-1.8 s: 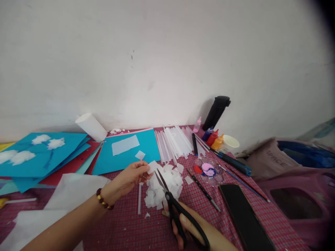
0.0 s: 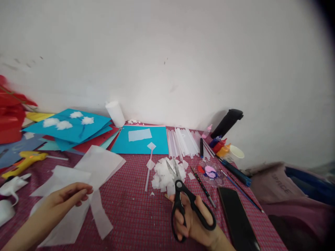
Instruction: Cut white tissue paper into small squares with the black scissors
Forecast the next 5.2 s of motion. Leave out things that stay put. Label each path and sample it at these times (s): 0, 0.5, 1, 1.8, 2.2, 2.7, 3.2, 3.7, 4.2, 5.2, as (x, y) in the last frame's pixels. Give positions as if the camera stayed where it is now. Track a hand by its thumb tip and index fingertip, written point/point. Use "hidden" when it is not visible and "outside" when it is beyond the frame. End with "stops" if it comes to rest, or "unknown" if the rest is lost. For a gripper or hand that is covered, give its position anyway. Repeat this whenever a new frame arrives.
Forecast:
black scissors: (183, 195) (181, 205) (190, 201) (172, 227) outside (200, 249) (174, 235) (157, 199) (173, 194) (181, 192)
white tissue paper strip: (100, 215) (100, 215) (100, 215) (100, 215) (100, 215) (104, 219) (105, 185) (140, 167) (155, 168) (164, 164)
left hand: (90, 191)/(92, 190) (166, 170)/(170, 164) (155, 162)/(158, 150) (16, 233)/(35, 230) (73, 195)/(81, 199) (97, 213)/(97, 216) (109, 190)/(104, 189) (140, 174)/(146, 170) (158, 174)/(159, 174) (169, 166)/(162, 168)
right hand: (196, 194)/(172, 198) (198, 205)/(170, 210) (207, 203)/(181, 203) (172, 250)/(170, 228) outside (186, 245)/(200, 235) (167, 249)/(178, 222) (158, 214)/(149, 202) (178, 203)/(165, 195) (188, 202)/(173, 195)

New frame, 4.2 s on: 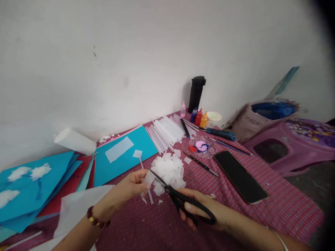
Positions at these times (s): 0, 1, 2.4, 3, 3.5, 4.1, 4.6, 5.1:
black scissors: (177, 197) (184, 189) (185, 190) (186, 187) (185, 186) (185, 191) (184, 193) (183, 197)
white tissue paper strip: (148, 180) (156, 169) (156, 170) (154, 162) (161, 167) (155, 165) (155, 167) (161, 173)
left hand: (154, 187)/(156, 184) (161, 170)/(156, 176) (162, 167)/(159, 172) (156, 159)/(154, 160) (163, 165)/(160, 166) (157, 161)/(155, 163) (158, 165)/(154, 168) (163, 170)/(157, 176)
right hand: (185, 207)/(171, 200) (194, 197)/(178, 196) (193, 194)/(179, 198) (195, 189)/(181, 195) (194, 190)/(181, 194) (194, 193)/(182, 199) (194, 195)/(179, 199) (185, 217)/(179, 203)

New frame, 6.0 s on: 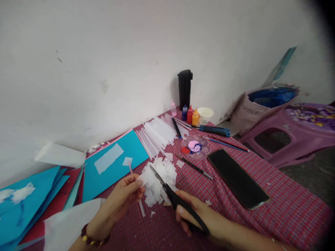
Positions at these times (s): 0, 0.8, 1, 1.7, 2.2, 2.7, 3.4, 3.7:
black scissors: (174, 197) (173, 200) (173, 198) (175, 194) (175, 195) (174, 201) (174, 196) (177, 189)
white tissue paper strip: (143, 180) (148, 175) (149, 175) (135, 163) (143, 169) (147, 176) (149, 173) (142, 184)
left hand: (145, 180)/(140, 186) (153, 175)/(149, 179) (154, 175)/(150, 178) (138, 165)/(135, 168) (142, 169)/(138, 170) (150, 176)/(145, 181) (151, 175)/(150, 176) (139, 181)/(136, 170)
right hand: (175, 208)/(170, 205) (177, 207)/(173, 211) (177, 206)/(172, 209) (181, 199)/(172, 205) (181, 199)/(171, 206) (178, 206)/(173, 213) (179, 201)/(171, 207) (190, 189)/(173, 200)

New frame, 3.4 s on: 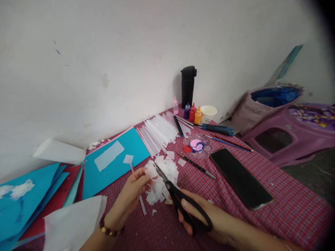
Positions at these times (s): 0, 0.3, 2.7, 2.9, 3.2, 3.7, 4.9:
black scissors: (176, 195) (180, 188) hidden outside outside outside (212, 232)
white tissue paper strip: (150, 172) (143, 182) hidden hidden hidden hidden hidden
white tissue paper sheet: hidden hidden (82, 234) (80, 235) (73, 231) (106, 219) outside
left hand: (153, 174)/(151, 174) (140, 180)/(137, 169) outside outside outside (94, 232)/(94, 224) outside
right hand: (181, 200)/(173, 206) (194, 189)/(175, 199) unknown

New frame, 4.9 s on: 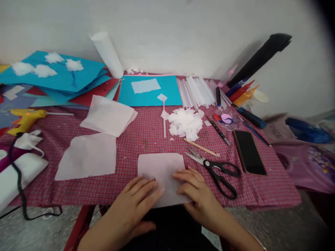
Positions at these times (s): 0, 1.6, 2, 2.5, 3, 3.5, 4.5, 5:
white tissue paper sheet: (163, 178) (144, 188) (152, 184) (154, 179) (155, 179) (154, 180) (157, 172) (152, 172)
right hand: (188, 194)/(177, 195) (271, 155)/(269, 153) (215, 185)/(212, 165) (171, 179)/(169, 182) (171, 171)/(169, 158) (169, 170)/(168, 157) (161, 166)/(160, 167) (154, 174)/(136, 160)

